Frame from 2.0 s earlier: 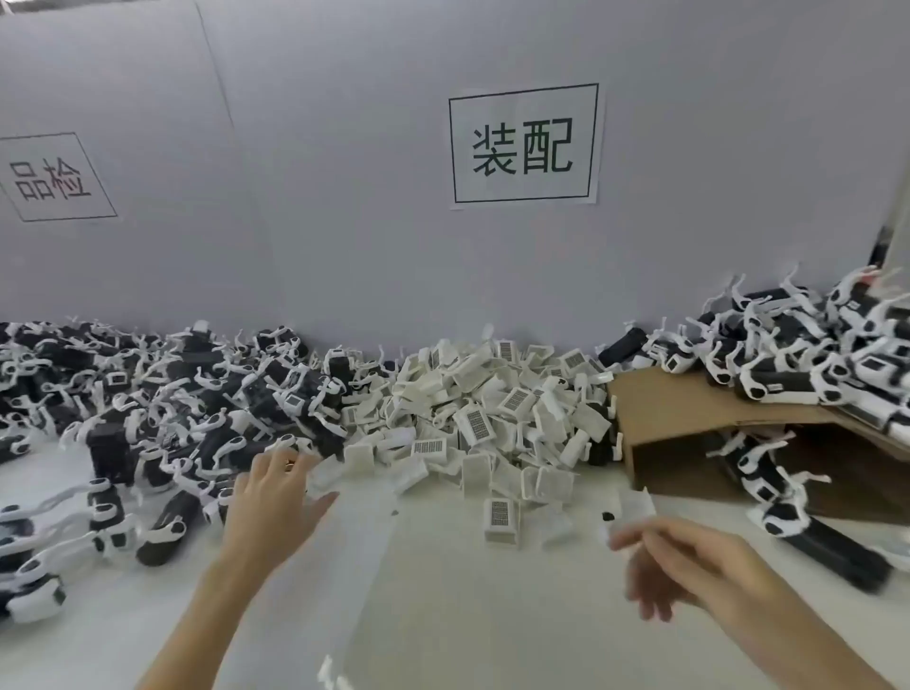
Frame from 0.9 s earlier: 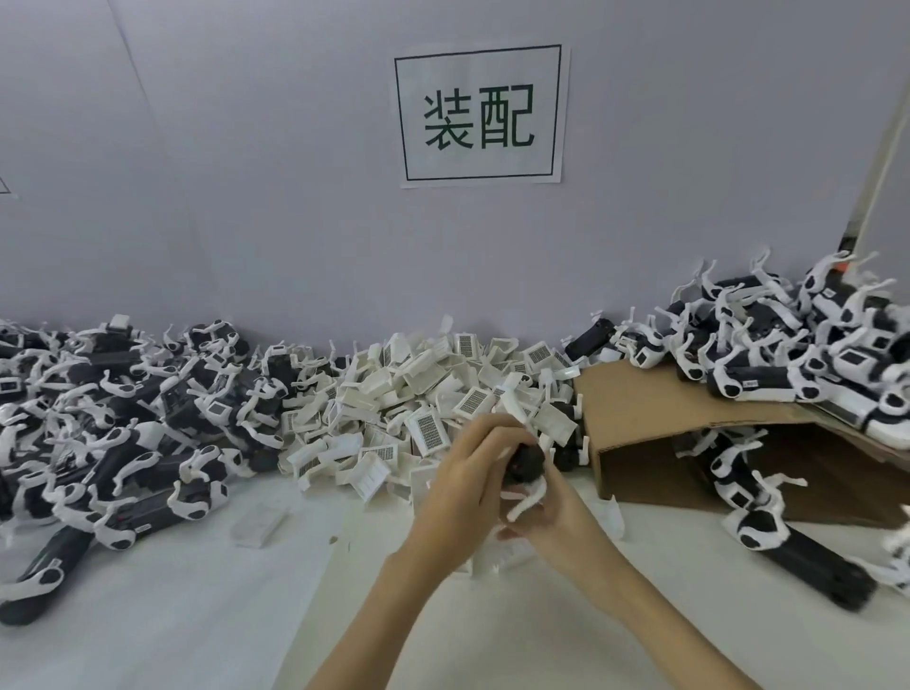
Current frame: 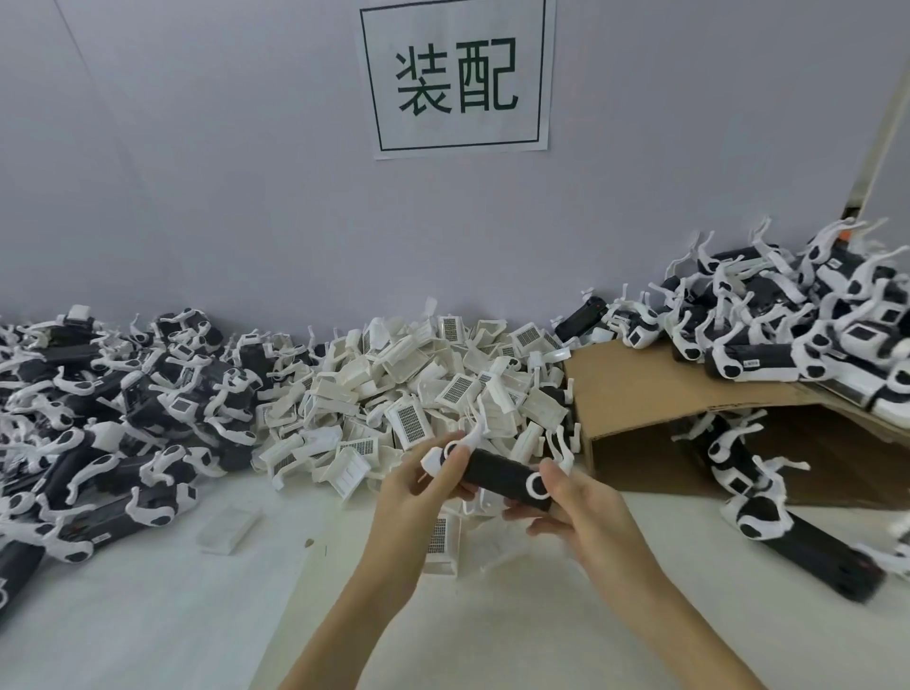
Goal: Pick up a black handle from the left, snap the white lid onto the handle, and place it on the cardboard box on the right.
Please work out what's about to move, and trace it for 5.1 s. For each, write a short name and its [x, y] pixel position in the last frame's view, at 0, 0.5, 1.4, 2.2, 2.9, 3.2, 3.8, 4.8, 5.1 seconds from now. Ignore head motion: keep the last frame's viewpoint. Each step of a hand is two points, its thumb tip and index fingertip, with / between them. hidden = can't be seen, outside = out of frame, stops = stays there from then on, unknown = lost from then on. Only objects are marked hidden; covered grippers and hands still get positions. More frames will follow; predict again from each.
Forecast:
black handle with white legs: [498, 474] [482, 471] [503, 481] [476, 491] [519, 454] [515, 457] [515, 472] [469, 484] [451, 483]
left hand: [465, 450]/[473, 441] [468, 459]/[456, 419] [430, 434]/[479, 422] [412, 425]/[453, 438] [480, 459]/[478, 437] [498, 467]/[476, 432] [496, 470]/[491, 429] [454, 442]/[453, 448] [431, 444]/[430, 461]
right hand: [542, 466]/[516, 472] [540, 470]/[492, 469] [542, 463]/[510, 443] [491, 549]/[496, 463] [542, 475]/[507, 468] [503, 494]/[508, 448] [516, 504]/[525, 448] [494, 508]/[497, 475] [516, 481]/[489, 462]

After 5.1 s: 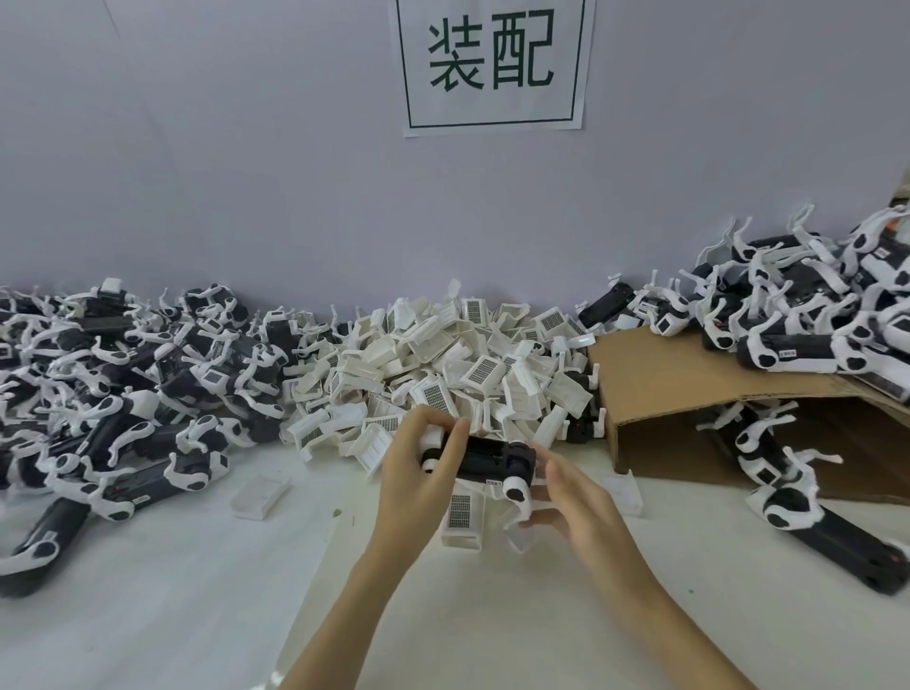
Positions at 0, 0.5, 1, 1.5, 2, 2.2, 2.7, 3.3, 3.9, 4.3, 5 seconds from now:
black handle with white legs: [479, 461] [447, 444] [453, 448] [498, 479] [508, 492] [513, 502] [511, 497] [549, 476] [548, 473] [556, 478] [540, 475]
white lid with grid pattern: [520, 529] [522, 530] [556, 470] [581, 466] [572, 445] [524, 480] [511, 482] [555, 459] [550, 459] [561, 467] [553, 479]
left hand: [461, 421]/[459, 439] [410, 411]/[418, 427] [417, 416]/[425, 433] [469, 435]/[473, 453] [467, 427]/[488, 452] [466, 426]/[502, 439] [457, 423]/[499, 427] [545, 475]/[547, 434] [538, 474]/[534, 432] [548, 482]/[548, 442] [544, 479]/[525, 439]
right hand: [545, 461]/[517, 442] [514, 537]/[492, 494] [561, 473]/[551, 469] [552, 482]/[572, 449] [568, 460]/[557, 444] [530, 492]/[520, 444] [502, 521]/[505, 447] [542, 498]/[560, 447] [550, 495]/[561, 453] [546, 494]/[558, 453] [540, 498]/[549, 466]

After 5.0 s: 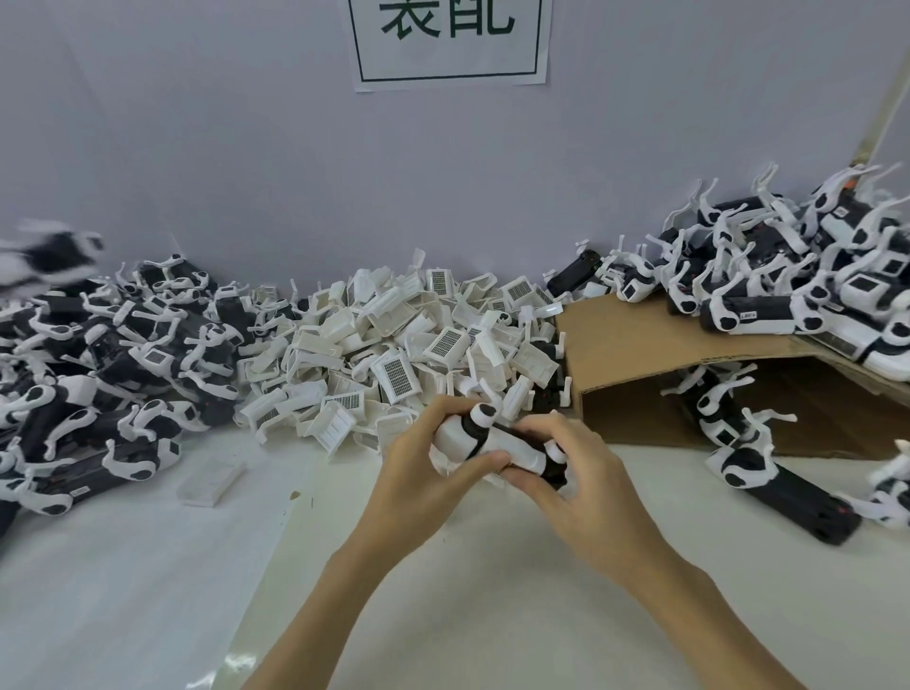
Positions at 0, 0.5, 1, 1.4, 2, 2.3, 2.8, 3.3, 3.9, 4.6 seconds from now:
black handle with white legs: [500, 447] [498, 443] [512, 440] [528, 447] [491, 427] [641, 216] hidden hidden hidden hidden
white lid with grid pattern: [512, 451] [515, 444] [526, 429] [513, 423] [493, 414] hidden hidden hidden hidden hidden
black handle with white legs: hidden hidden hidden hidden hidden hidden hidden [236, 361] [259, 347] [510, 436]
left hand: [504, 451]/[485, 411] [511, 434]/[487, 406] [535, 439]/[481, 429] [570, 467]/[501, 424] [450, 389]/[470, 423] [378, 377]/[439, 401] [449, 453]/[437, 415] [262, 411]/[242, 363] [247, 367]/[242, 327] [467, 436]/[475, 383]
right hand: [500, 470]/[509, 438] [502, 469]/[514, 417] [523, 458]/[510, 399] [523, 439]/[500, 407] [526, 433]/[500, 440] [694, 240]/[617, 269] [548, 371]/[510, 382] [528, 398]/[494, 406] [527, 401]/[494, 411] [537, 405]/[523, 427]

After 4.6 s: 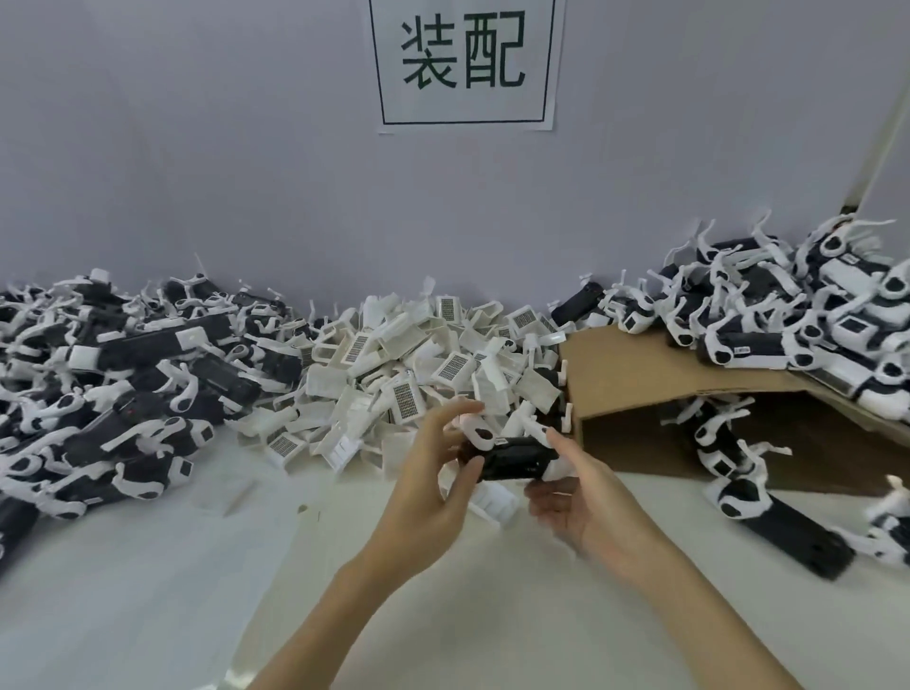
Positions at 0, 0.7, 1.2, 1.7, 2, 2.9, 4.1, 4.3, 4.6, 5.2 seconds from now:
black handle with white legs: [512, 458] [483, 462] [498, 460] [500, 476] [497, 449] [482, 461] [482, 466] [487, 462] [472, 487] [480, 494]
left hand: [471, 457]/[479, 406] [460, 456]/[460, 436] [468, 467]/[447, 417] [525, 490]/[494, 436] [450, 426]/[474, 427] [427, 420]/[448, 426] [496, 510]/[473, 413] [506, 498]/[468, 399] [422, 420]/[432, 443] [478, 467]/[465, 462]
right hand: [538, 429]/[524, 451] [512, 460]/[508, 444] [514, 466]/[528, 432] [480, 510]/[498, 428] [492, 491]/[520, 410] [500, 493]/[517, 425] [485, 508]/[499, 442] [498, 488]/[509, 436] [478, 489]/[492, 441] [522, 451]/[485, 513]

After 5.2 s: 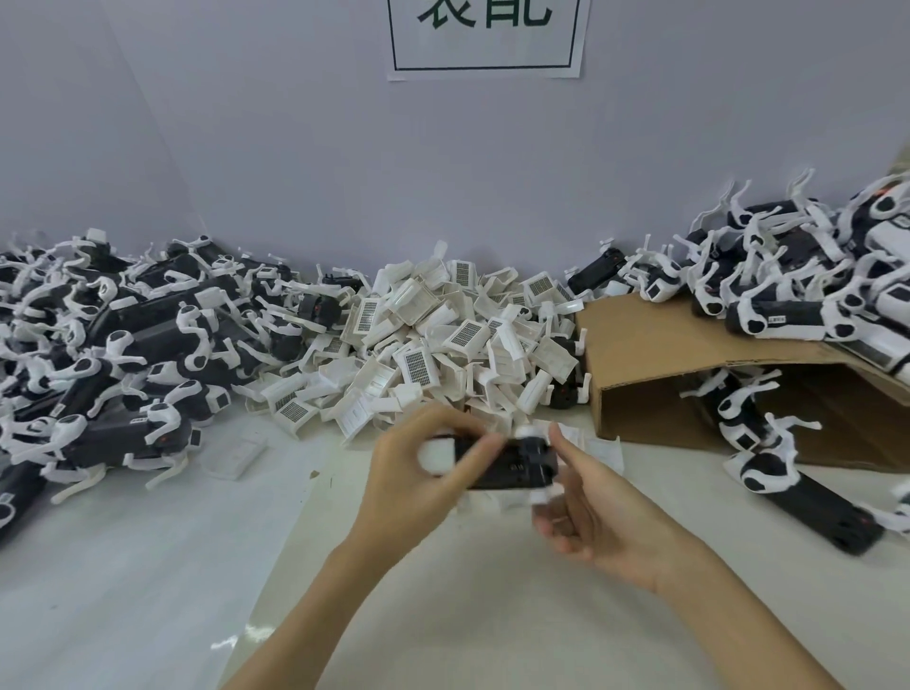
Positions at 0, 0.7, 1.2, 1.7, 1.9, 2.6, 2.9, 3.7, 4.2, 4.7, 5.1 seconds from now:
black handle with white legs: [498, 462] [448, 419] [465, 425] [490, 473] [488, 479] [485, 488] [483, 487] [484, 487] [484, 484] [486, 482] [511, 451]
white lid with grid pattern: hidden [561, 451] [578, 423] [550, 431] [541, 434] [494, 453] [493, 451] [486, 466] [485, 467] [489, 469] [516, 458]
left hand: [499, 435]/[485, 430] [457, 422]/[435, 396] [462, 424]/[441, 396] [452, 425]/[452, 408] [456, 427]/[454, 408] [451, 422]/[459, 414] [450, 424]/[462, 420] [452, 425]/[462, 435] [457, 425]/[461, 439] [456, 425]/[465, 427] [487, 438]/[470, 392]
right hand: [543, 420]/[502, 482] [551, 465]/[560, 464] [568, 427]/[576, 406] [550, 432]/[544, 402] [557, 433]/[543, 393] [527, 482]/[487, 451] [507, 468]/[500, 435] [474, 513]/[476, 439] [476, 506]/[478, 436] [478, 509]/[475, 429] [513, 474]/[516, 447]

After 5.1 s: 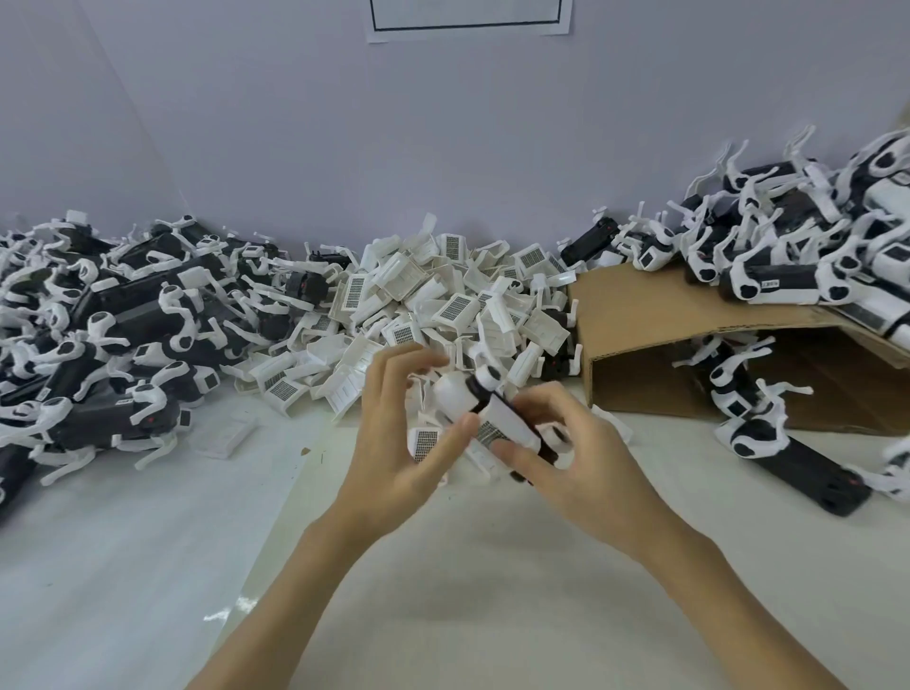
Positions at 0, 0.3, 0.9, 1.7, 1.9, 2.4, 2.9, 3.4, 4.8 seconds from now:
black handle with white legs: [496, 421] [492, 424] [491, 434] [503, 417] [507, 415] [517, 354] hidden hidden hidden
white lid with grid pattern: [502, 428] [501, 428] [505, 443] [518, 414] [523, 409] [531, 340] hidden hidden hidden
black handle with white legs: hidden hidden hidden [294, 284] [294, 284] [294, 284] [294, 284] [288, 284] [507, 396]
left hand: [471, 408]/[455, 363] [498, 433]/[480, 387] [488, 419]/[477, 403] [496, 418]/[472, 388] [519, 427]/[472, 393] [400, 365]/[434, 363] [416, 377]/[425, 386] [278, 330]/[273, 276] [460, 390]/[437, 369]
right hand: [498, 444]/[502, 418] [498, 447]/[500, 398] [482, 469]/[486, 430] [497, 450]/[502, 393] [502, 438]/[503, 380] [529, 354]/[518, 376] [574, 347]/[545, 351] [524, 388]/[496, 396] [525, 385]/[498, 383]

